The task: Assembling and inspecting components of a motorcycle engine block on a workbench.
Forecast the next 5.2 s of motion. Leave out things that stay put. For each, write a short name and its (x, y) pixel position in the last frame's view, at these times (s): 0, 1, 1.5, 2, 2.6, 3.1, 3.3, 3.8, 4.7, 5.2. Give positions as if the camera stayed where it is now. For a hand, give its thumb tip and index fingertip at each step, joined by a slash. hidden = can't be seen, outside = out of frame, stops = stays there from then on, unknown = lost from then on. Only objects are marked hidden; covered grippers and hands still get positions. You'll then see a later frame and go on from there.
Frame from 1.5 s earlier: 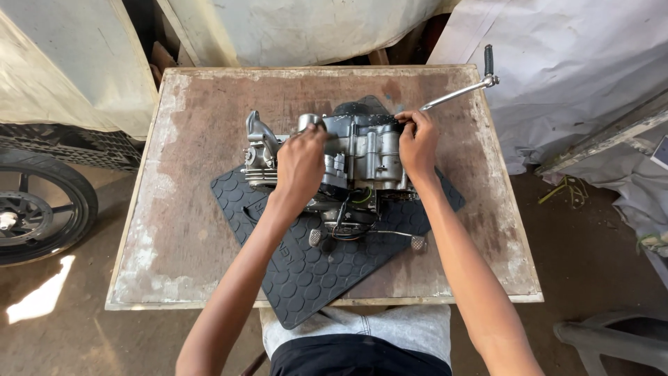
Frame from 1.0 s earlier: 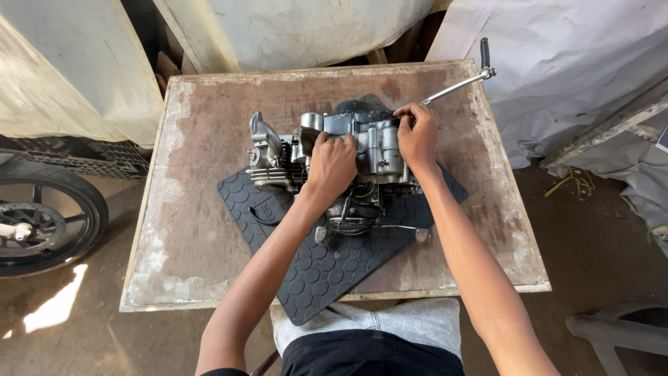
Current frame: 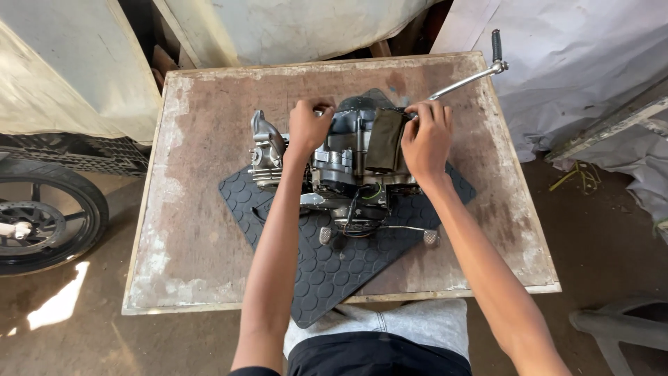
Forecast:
motorcycle engine with kick-start lever: (355, 164) (353, 163) (350, 163) (351, 163) (351, 160) (348, 158) (342, 150) (345, 148) (348, 159) (352, 167)
black rubber mat: (341, 205) (341, 205) (341, 205) (341, 205) (341, 205) (331, 194) (330, 186) (333, 179) (333, 181) (330, 191)
left hand: (332, 109)/(334, 107) (330, 122)/(322, 119) (329, 113)/(316, 112) (320, 135)/(301, 112) (320, 117)/(303, 106) (307, 106)/(303, 98) (303, 86)/(303, 80) (308, 96)/(302, 92) (306, 91)/(305, 92) (322, 83)/(321, 78)
right hand: (417, 121)/(408, 116) (367, 112)/(384, 116) (370, 112)/(388, 119) (382, 110)/(385, 118) (391, 108)/(389, 111) (398, 111)/(395, 121) (403, 116)/(412, 129) (399, 109)/(402, 114) (446, 148)/(457, 154) (452, 177)/(454, 187)

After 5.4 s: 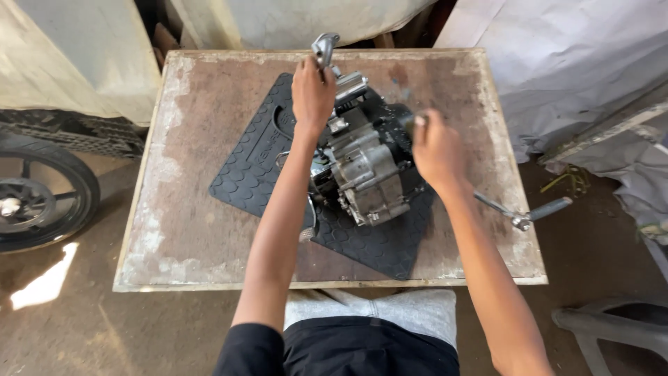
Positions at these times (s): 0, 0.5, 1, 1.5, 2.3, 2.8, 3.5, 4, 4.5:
motorcycle engine with kick-start lever: (357, 151) (359, 145) (360, 147) (364, 151) (366, 160) (368, 161) (368, 153) (374, 154) (372, 159)
small olive-brown cloth: (413, 123) hidden hidden hidden hidden hidden (463, 85) (456, 85) (453, 92)
left hand: (325, 72)/(321, 73) (316, 83)/(303, 90) (328, 77)/(320, 93) (361, 68)/(348, 78) (373, 72)/(354, 78) (410, 90)/(394, 86) (307, 121)/(298, 123) (290, 131)/(287, 144) (287, 138)/(284, 153)
right hand: (420, 124)/(424, 118) (397, 92)/(398, 98) (397, 102)/(404, 105) (426, 136)/(423, 152) (421, 118)/(414, 117) (431, 159)/(421, 160) (450, 81)/(453, 80) (448, 97)/(457, 107) (441, 104)/(451, 116)

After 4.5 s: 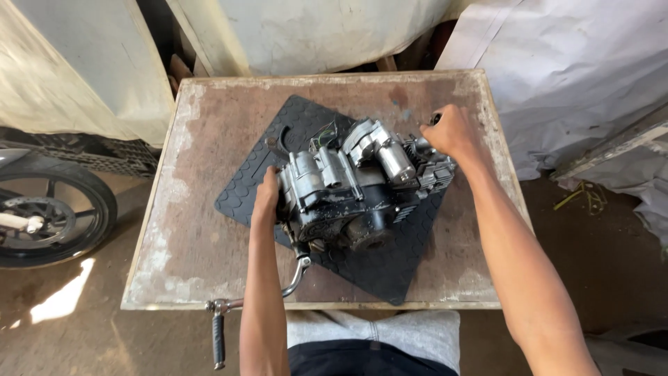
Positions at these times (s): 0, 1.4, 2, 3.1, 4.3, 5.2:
motorcycle engine with kick-start lever: (357, 184) (359, 175) (349, 168) (337, 172) (348, 161) (345, 161)
small olive-brown cloth: (435, 119) (464, 147) (443, 122) (435, 161) (448, 102) (364, 152)
left hand: (276, 163)/(275, 176) (282, 131)/(275, 148) (295, 152)/(294, 151) (274, 130)/(286, 119) (274, 149)/(279, 146) (271, 151)/(278, 148)
right hand: (425, 130)/(435, 142) (450, 147)/(453, 156) (430, 127)/(434, 131) (417, 145)/(421, 149) (430, 103)/(438, 104) (370, 127)/(371, 111)

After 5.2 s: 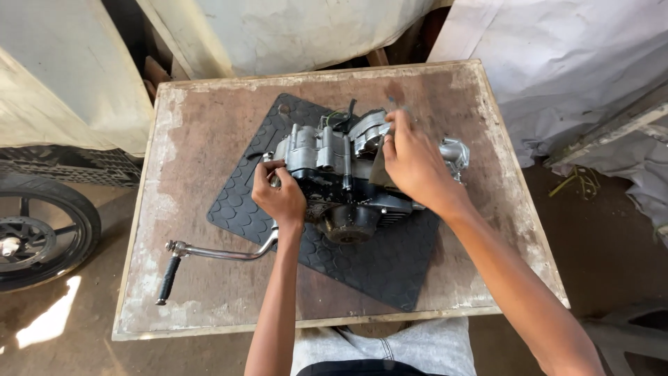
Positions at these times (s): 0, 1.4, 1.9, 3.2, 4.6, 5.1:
small olive-brown cloth: (381, 168) hidden hidden hidden (403, 161) (387, 154)
left hand: (277, 171)/(284, 168) (314, 134)/(299, 124) (305, 136)/(304, 131) stops
right hand: (386, 141)/(386, 123) (364, 174)/(406, 128) (366, 140)/(405, 110) (360, 162)/(409, 130) (395, 192)/(378, 165) (392, 171)/(367, 161)

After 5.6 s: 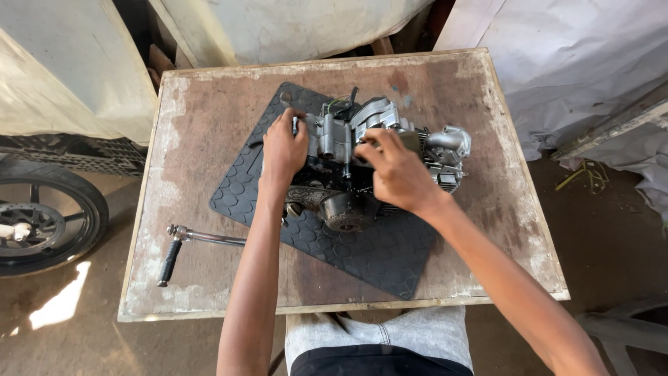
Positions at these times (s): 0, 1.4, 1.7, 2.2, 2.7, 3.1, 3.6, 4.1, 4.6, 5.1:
small olive-brown cloth: (402, 143) (399, 141) (391, 145) (390, 151) (395, 149) (399, 156) (381, 157) (391, 147) (392, 144) (397, 158)
right hand: (382, 162)/(358, 148) (378, 173)/(371, 156) (386, 172)/(388, 141) (387, 168)/(382, 144) (387, 172)/(383, 146) (385, 171)/(403, 139) (394, 160)/(397, 158) (379, 169)/(380, 151) (385, 177)/(376, 152) (389, 167)/(403, 139)

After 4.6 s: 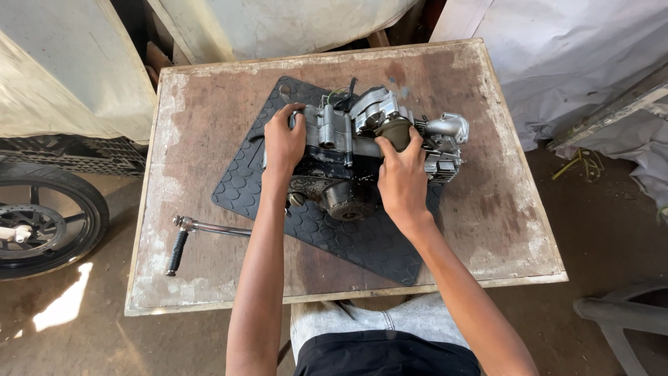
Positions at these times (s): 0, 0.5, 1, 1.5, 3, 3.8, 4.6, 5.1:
small olive-brown cloth: (395, 134) (400, 147) (396, 131) (365, 164) (382, 129) (384, 137) (401, 132) (408, 132)
left hand: (297, 117)/(305, 106) (299, 119)/(306, 108) (296, 117)/(306, 105) (305, 118)/(308, 104) (421, 152)/(422, 121) (421, 155)/(406, 115) (418, 166)/(409, 134) (417, 164)/(398, 125)
right hand: (388, 167)/(379, 141) (392, 155)/(406, 128) (381, 157)/(378, 135) (369, 179)/(360, 171) (419, 113)/(430, 115) (427, 109)/(430, 122) (427, 107)/(428, 114) (422, 114)/(431, 116)

